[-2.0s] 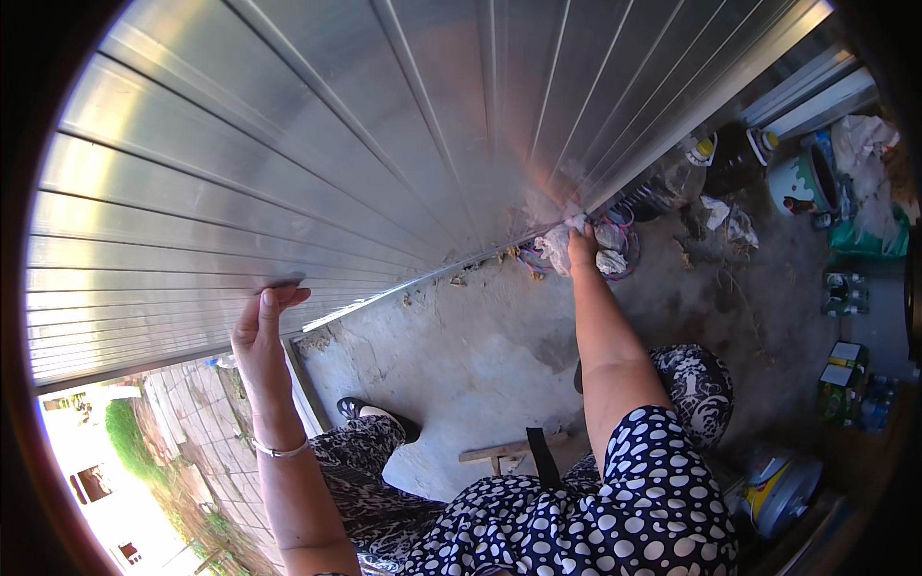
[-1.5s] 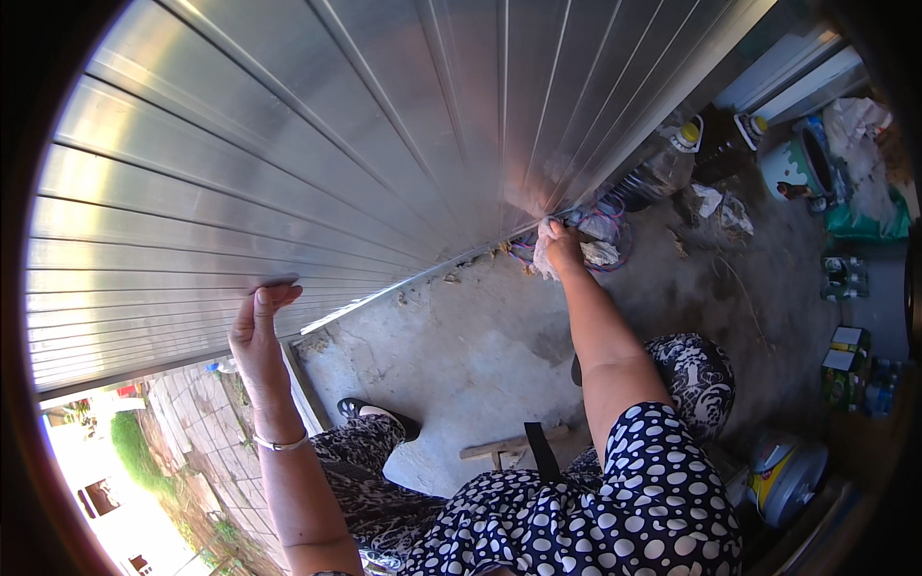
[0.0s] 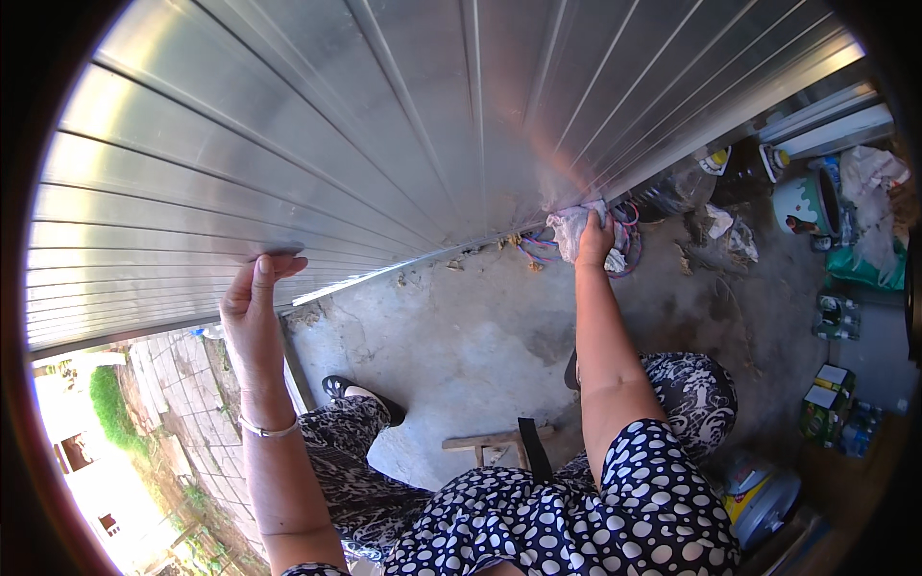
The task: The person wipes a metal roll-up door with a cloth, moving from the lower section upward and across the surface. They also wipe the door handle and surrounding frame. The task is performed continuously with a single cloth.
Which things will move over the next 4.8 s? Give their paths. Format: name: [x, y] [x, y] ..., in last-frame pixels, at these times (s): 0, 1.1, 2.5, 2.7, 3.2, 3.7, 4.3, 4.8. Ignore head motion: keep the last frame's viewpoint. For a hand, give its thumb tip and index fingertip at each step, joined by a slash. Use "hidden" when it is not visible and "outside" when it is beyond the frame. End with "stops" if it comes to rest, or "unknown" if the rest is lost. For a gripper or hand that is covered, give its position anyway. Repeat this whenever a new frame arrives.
pale pink cleaning cloth: [575, 228] [445, 266] [422, 271] [480, 257] [561, 233] [453, 258] [423, 273] [581, 221]
left hand: [264, 257]/[288, 257] [287, 260]/[306, 251] [237, 303]/[222, 291] [233, 294]/[224, 290] [233, 301]/[220, 293] [239, 307]/[218, 293] [240, 315]/[217, 293] [233, 305]/[218, 289]
right hand: [594, 206]/[599, 205] [455, 241]/[475, 239] [431, 247]/[427, 247] [493, 228]/[488, 228] [577, 210]/[570, 208] [458, 237]/[447, 238] [423, 247]/[411, 248] [586, 200]/[570, 197]

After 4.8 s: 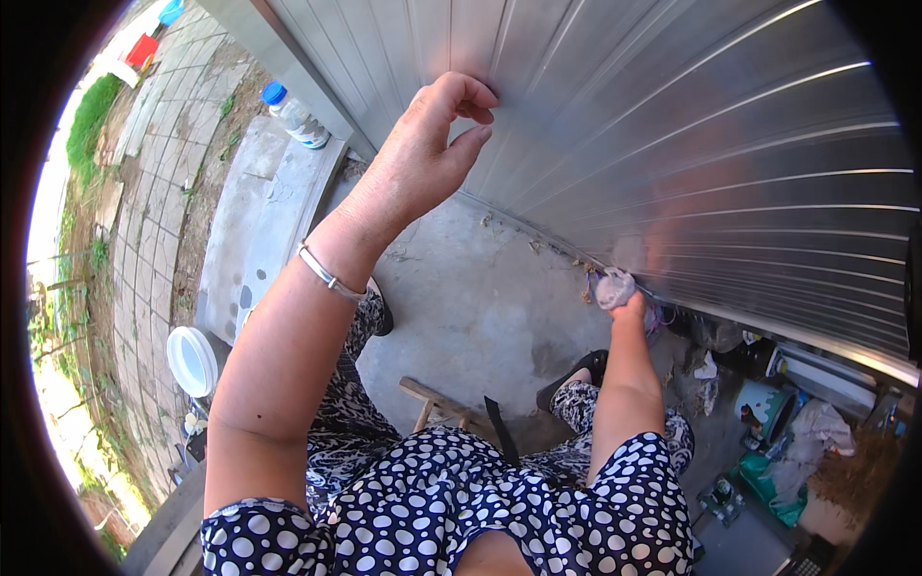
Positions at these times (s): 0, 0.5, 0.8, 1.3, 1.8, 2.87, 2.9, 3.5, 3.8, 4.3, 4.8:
pale pink cleaning cloth: [615, 289] [592, 273] [530, 238] [553, 250] [573, 262] [501, 237] [497, 239] [529, 241] [596, 271] [650, 249] [712, 56]
left hand: [486, 129]/[488, 105] [483, 135]/[486, 108] [494, 142]/[496, 110] [490, 151]/[495, 118] [488, 134]/[491, 107] [492, 149]/[497, 116] [490, 150]/[495, 118] [483, 145]/[492, 114] [484, 134]/[493, 114] [481, 116]/[487, 102] [475, 122]/[486, 113]
right hand: [631, 279]/[621, 268] [606, 264]/[596, 255] [541, 227]/[528, 218] [468, 187]/[450, 180] [588, 253]/[573, 243] [516, 215]/[500, 205] [505, 209]/[488, 200] [543, 231]/[529, 221] [613, 260]/[600, 247] [660, 253]/[701, 208] [690, 98]/[666, 45]

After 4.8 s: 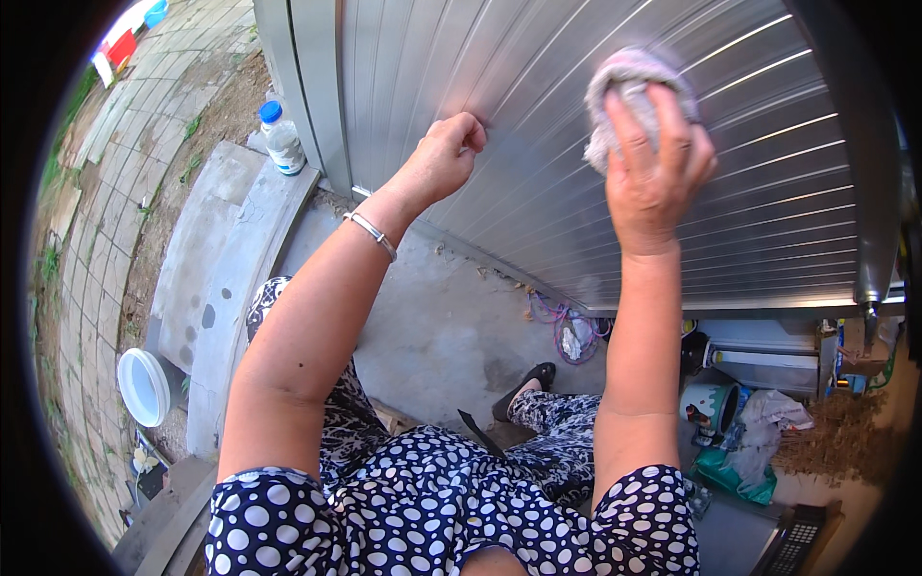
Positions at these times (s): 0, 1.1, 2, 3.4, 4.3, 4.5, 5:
pale pink cleaning cloth: [634, 105] [550, 141] [489, 201] [608, 166] [603, 171] [791, 171] [668, 208]
left hand: [466, 150]/[475, 144] [423, 134]/[431, 128] [426, 134]/[434, 131] [684, 282]/[693, 286] outside/[648, 568] outside/[655, 572] outside/[669, 550]
right hand: [620, 130]/[608, 100] [543, 176]/[527, 159] [470, 222]/[458, 210] [569, 188]/[569, 181] [584, 200]/[579, 186] [773, 182]/[788, 163] [651, 224]/[646, 209]

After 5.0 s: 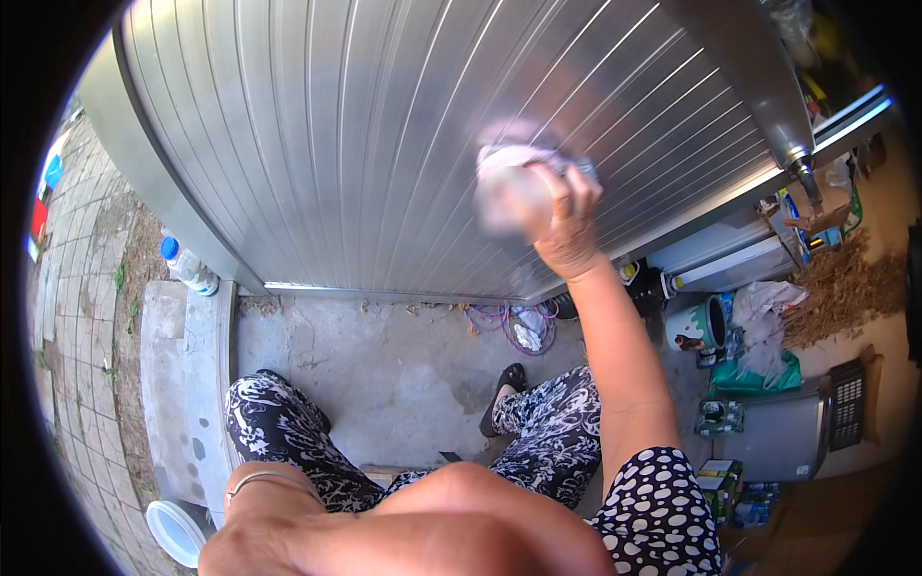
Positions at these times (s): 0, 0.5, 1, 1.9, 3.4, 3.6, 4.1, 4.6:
pale pink cleaning cloth: [526, 181] [466, 246] [584, 82] [429, 224] [437, 253] [440, 260] [650, 81] [513, 183]
left hand: outside outside/[541, 562] outside outside outside outside outside outside
right hand: [518, 204]/[501, 195] [462, 273]/[452, 267] [557, 113]/[570, 77] [412, 254]/[398, 248] [434, 279]/[420, 274] [438, 284]/[424, 279] [645, 93]/[652, 59] [510, 201]/[492, 185]

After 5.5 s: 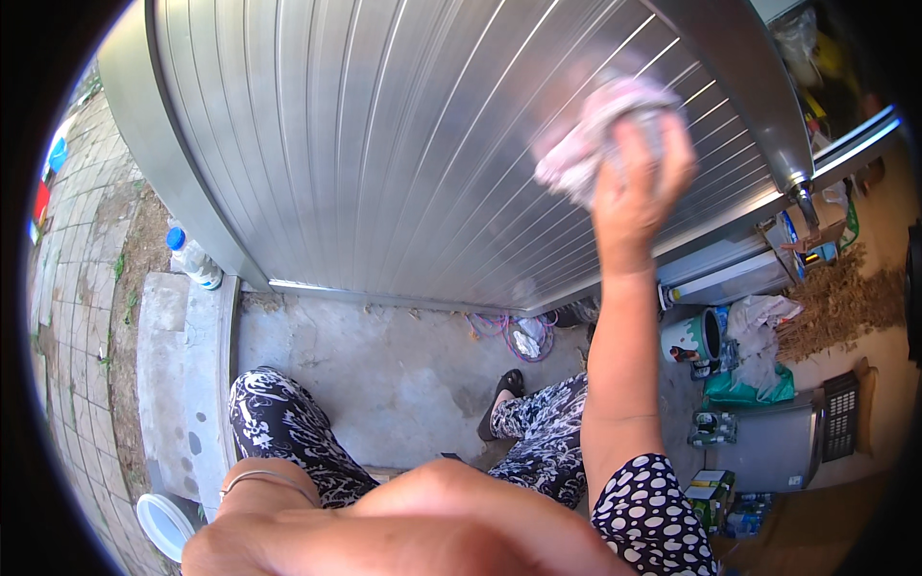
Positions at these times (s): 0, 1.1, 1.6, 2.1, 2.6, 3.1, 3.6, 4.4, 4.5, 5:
pale pink cleaning cloth: [608, 135] [481, 283] [625, 163] [585, 182] [504, 254] [485, 290] [681, 127] [457, 300] [444, 306] [508, 285]
left hand: outside outside outside outside [350, 189]/[353, 180] [340, 179]/[336, 169] [336, 176]/[333, 164] [340, 182]/[330, 169] stops
right hand: [613, 146]/[621, 118] [492, 272]/[510, 277] [630, 148]/[677, 150] [580, 172]/[631, 170] [501, 246]/[539, 246] [491, 273]/[515, 272] [680, 108]/[736, 118] [467, 286]/[485, 289] [457, 292]/[467, 292] [525, 269]/[537, 264]

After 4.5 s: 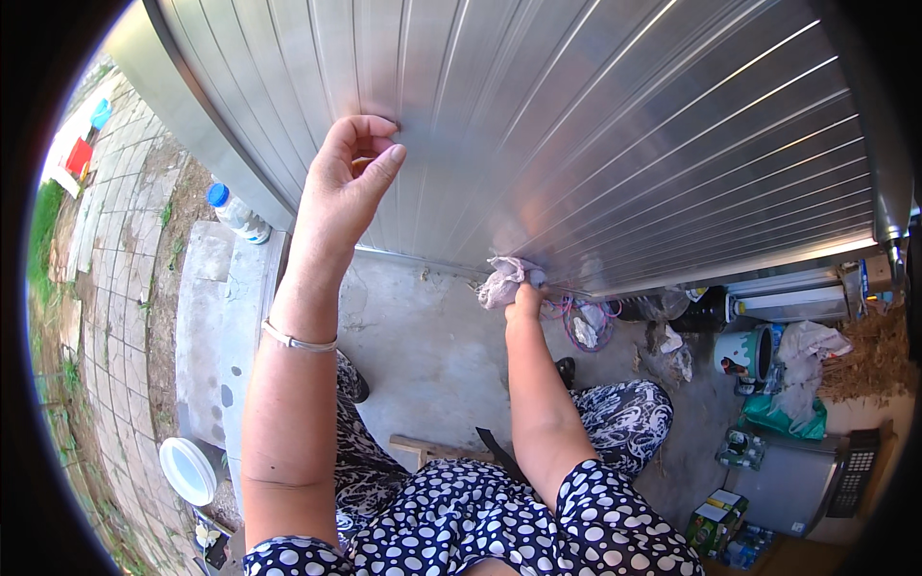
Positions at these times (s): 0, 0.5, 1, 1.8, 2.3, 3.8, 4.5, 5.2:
pale pink cleaning cloth: [509, 281] [583, 276] [769, 162] [527, 280] [728, 213] [564, 282] [651, 242] [556, 289]
right hand: [524, 268]/[535, 269] [604, 261]/[616, 257] [785, 145]/[832, 163] [543, 264]/[562, 269] [751, 197]/[780, 197] [581, 263]/[597, 263] [660, 222]/[699, 233] [567, 270]/[584, 271]

